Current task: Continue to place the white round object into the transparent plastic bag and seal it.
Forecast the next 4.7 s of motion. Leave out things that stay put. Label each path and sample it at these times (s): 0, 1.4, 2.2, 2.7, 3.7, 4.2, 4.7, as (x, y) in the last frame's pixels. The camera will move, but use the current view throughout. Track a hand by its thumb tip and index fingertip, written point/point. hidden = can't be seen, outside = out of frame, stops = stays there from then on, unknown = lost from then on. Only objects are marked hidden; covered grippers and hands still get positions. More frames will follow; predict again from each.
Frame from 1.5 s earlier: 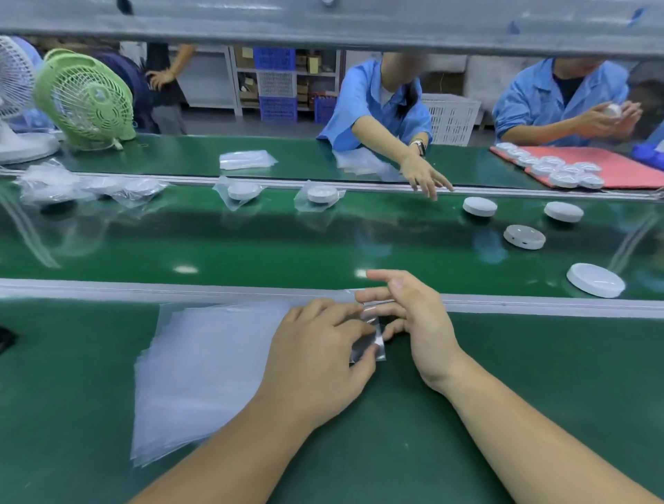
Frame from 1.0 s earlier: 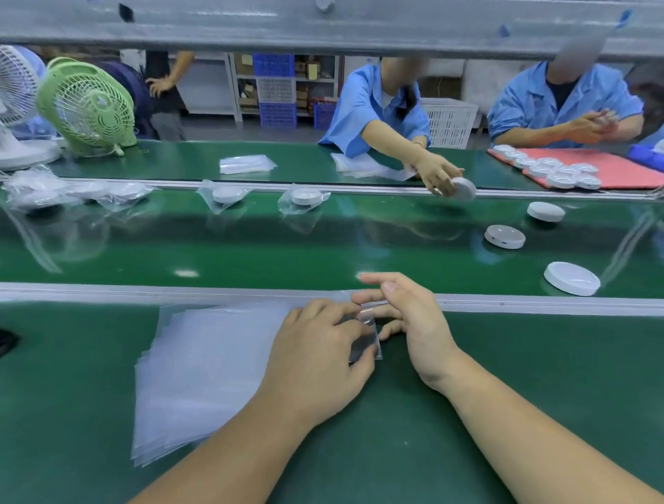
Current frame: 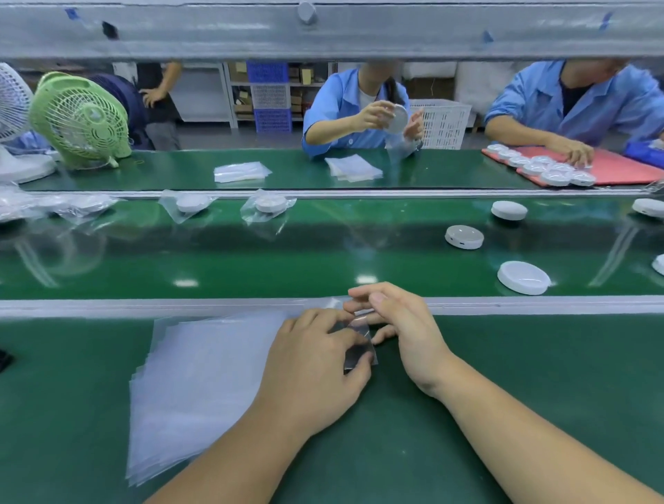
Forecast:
white round device: (524, 277) (367, 316) (323, 199) (140, 182) stops
white round device: (659, 265) (659, 265) (659, 265) (659, 265) (458, 250) (366, 301) (356, 345)
transparent plastic bag: (360, 341) (354, 290) (316, 198) (137, 187) stops
transparent plastic bag: hidden hidden (311, 342) (332, 337) (341, 330) (347, 321) (355, 351)
left hand: (369, 353)/(369, 343) (393, 353)/(381, 305) (327, 340)/(322, 332) (354, 354)/(353, 338) (342, 334)/(344, 335) (384, 346)/(377, 300) (362, 304)/(352, 281)
right hand: (374, 296)/(349, 293) (383, 329)/(390, 313) (339, 208)/(332, 216) (406, 277)/(390, 290) (470, 239)/(458, 240) (383, 312)/(392, 299) (360, 301)/(386, 325)

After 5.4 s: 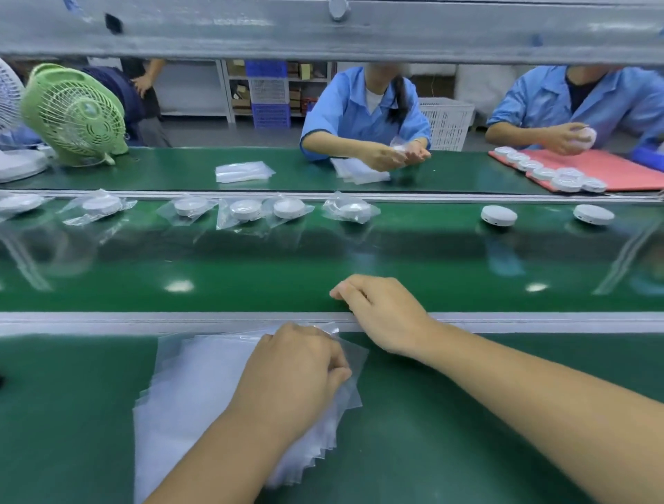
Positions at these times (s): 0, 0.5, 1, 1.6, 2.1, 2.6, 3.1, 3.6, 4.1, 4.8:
white round device: hidden outside outside outside outside outside outside (576, 284) (504, 287) hidden
transparent plastic bag: (344, 358) (371, 383) (388, 392) (397, 379) (390, 368) (397, 369) (405, 355) (444, 415) (414, 380) (415, 388)
left hand: (349, 360)/(343, 363) (339, 342)/(340, 352) (366, 356)/(371, 340) (360, 338)/(353, 341) (338, 324)/(344, 297) (350, 334)/(351, 309) (350, 343)/(350, 340) (409, 394)/(407, 382) (382, 359)/(383, 360) (366, 311)/(361, 310)
right hand: (343, 283)/(333, 300) (362, 369)/(339, 330) (372, 343)/(363, 348) (371, 357)/(360, 343) (373, 347)/(364, 318) (374, 342)/(371, 340) (385, 334)/(376, 328) (534, 284)/(553, 256) (498, 295)/(478, 272) (382, 323)/(385, 332)

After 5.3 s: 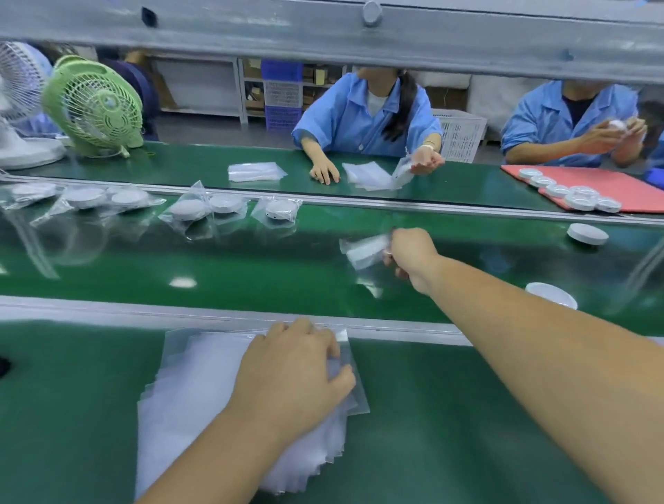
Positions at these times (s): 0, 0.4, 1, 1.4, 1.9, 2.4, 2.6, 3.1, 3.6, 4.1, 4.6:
white round device: (367, 251) (360, 213) stops
white round device: (551, 296) (551, 296) (471, 317) (485, 357) (472, 385) (411, 375) (392, 373) (358, 222) (389, 214) stops
transparent plastic bag: (365, 255) (356, 212) stops
transparent plastic bag: (342, 374) (347, 375) (356, 373) (365, 390) (385, 410) (415, 390) (394, 393) (355, 224) (390, 213) stops
transparent plastic bag: hidden hidden hidden hidden hidden hidden hidden (354, 378) (356, 378) (368, 370) (372, 374)
left hand: (349, 359)/(339, 349) (348, 359)/(341, 367) (356, 350)/(352, 363) (376, 396)/(377, 389) (388, 370)/(394, 374) (407, 336)/(409, 326) (365, 317)/(378, 319) (360, 363)/(350, 359) (349, 349)/(351, 350) (412, 404)/(381, 315) (403, 393)/(386, 330)
right hand: (394, 237)/(386, 246) (416, 259)/(396, 256) (468, 327)/(430, 296) (433, 397)/(409, 389) outside (399, 361)/(389, 333) (366, 320)/(388, 336) (373, 240)/(365, 242) (360, 365)/(347, 304) (372, 328)/(371, 337) (378, 338)/(364, 334)

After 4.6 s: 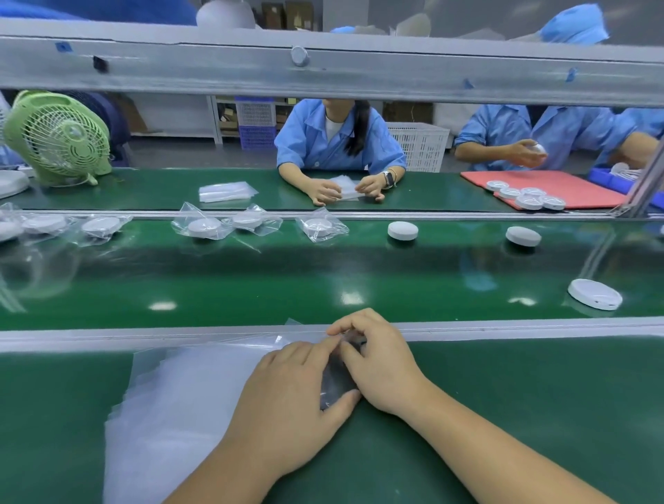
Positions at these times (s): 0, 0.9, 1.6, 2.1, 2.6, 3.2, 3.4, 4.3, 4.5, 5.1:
white round device: (596, 294) (596, 294) (596, 294) (596, 294) (507, 291) (371, 340) (340, 344) (327, 343) (338, 380) (323, 374)
transparent plastic bag: (334, 374) (336, 373) (337, 371) (337, 368) (340, 369) (322, 352) (312, 356) (334, 362) (337, 374) (324, 379)
left hand: (359, 388)/(345, 331) (358, 387)/(347, 343) (357, 388)/(347, 346) (355, 377)/(346, 343) (350, 382)/(349, 356) (318, 343)/(323, 347) (311, 336)/(317, 350) (329, 318)/(328, 331) (372, 376)/(350, 373) (341, 336)/(302, 355)
right hand: (341, 340)/(326, 338) (349, 347)/(328, 339) (356, 343)/(328, 340) (356, 340)/(329, 339) (437, 289)/(448, 266) (381, 368)/(364, 338) (360, 360)/(337, 337) (353, 333)/(368, 355) (357, 326)/(366, 352) (345, 356)/(365, 361)

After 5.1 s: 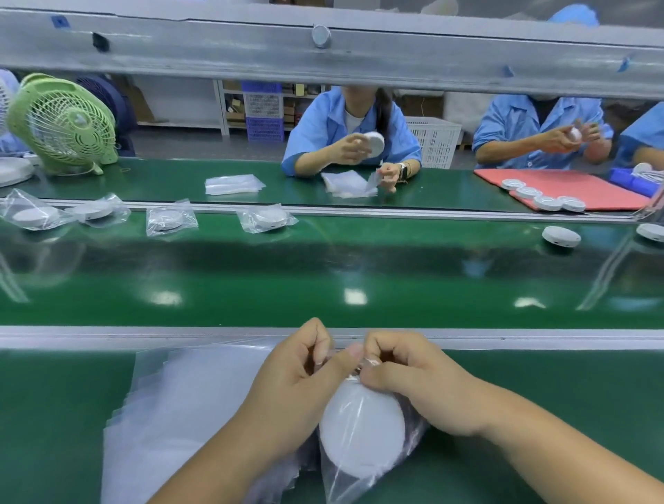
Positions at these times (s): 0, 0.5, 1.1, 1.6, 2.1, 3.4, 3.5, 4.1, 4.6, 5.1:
white round device: (362, 428) (355, 309) (357, 237) stops
transparent plastic bag: (363, 434) (355, 307) (357, 239) stops
transparent plastic bag: hidden (325, 388) (333, 385) (331, 384) (335, 386) (341, 385) (342, 385) stops
left hand: (358, 348)/(314, 367) (326, 356)/(322, 343) (345, 379)/(344, 359) (327, 370)/(330, 368) (333, 375)/(329, 382) (350, 383)/(336, 384) (350, 383)/(336, 383) (352, 382)/(335, 385) (351, 384)/(335, 387) (348, 383)/(336, 393)
right hand: (361, 370)/(383, 376) (366, 282)/(365, 302) (343, 280)/(332, 280) (356, 372)/(346, 346) (357, 370)/(346, 352) (357, 368)/(352, 368) stops

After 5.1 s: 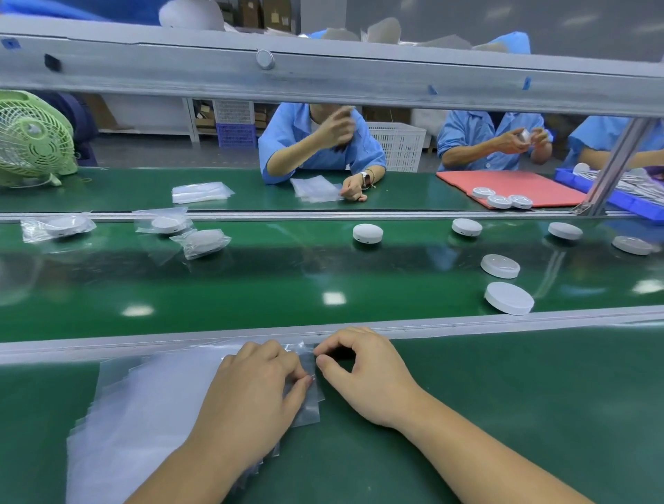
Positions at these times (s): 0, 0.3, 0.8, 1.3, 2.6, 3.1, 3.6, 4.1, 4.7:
white round device: (508, 298) (508, 298) (473, 290) (317, 358) (296, 233) stops
white round device: (500, 266) (500, 266) (500, 266) (500, 266) (404, 265) (322, 325) (313, 339) (333, 362) (349, 247)
transparent plastic bag: (304, 376) (301, 375) (300, 377) (301, 382) (297, 234) stops
transparent plastic bag: hidden hidden hidden hidden (297, 371) (287, 354) (302, 356) (346, 372) (350, 243)
left hand: (310, 375)/(299, 384) (309, 374)/(301, 385) (305, 360)/(302, 369) (306, 349)/(309, 355) (306, 380)/(315, 375) (289, 346)/(293, 354) (321, 375)/(314, 329) (319, 353)/(313, 325) (314, 377)/(327, 367)
right hand: (322, 359)/(316, 356) (370, 312)/(367, 296) (469, 294)/(480, 302) (345, 364)/(329, 352) (392, 269)/(402, 259) (346, 338)/(319, 331) (329, 349)/(333, 317) (343, 311)/(354, 334) (346, 243)/(341, 248)

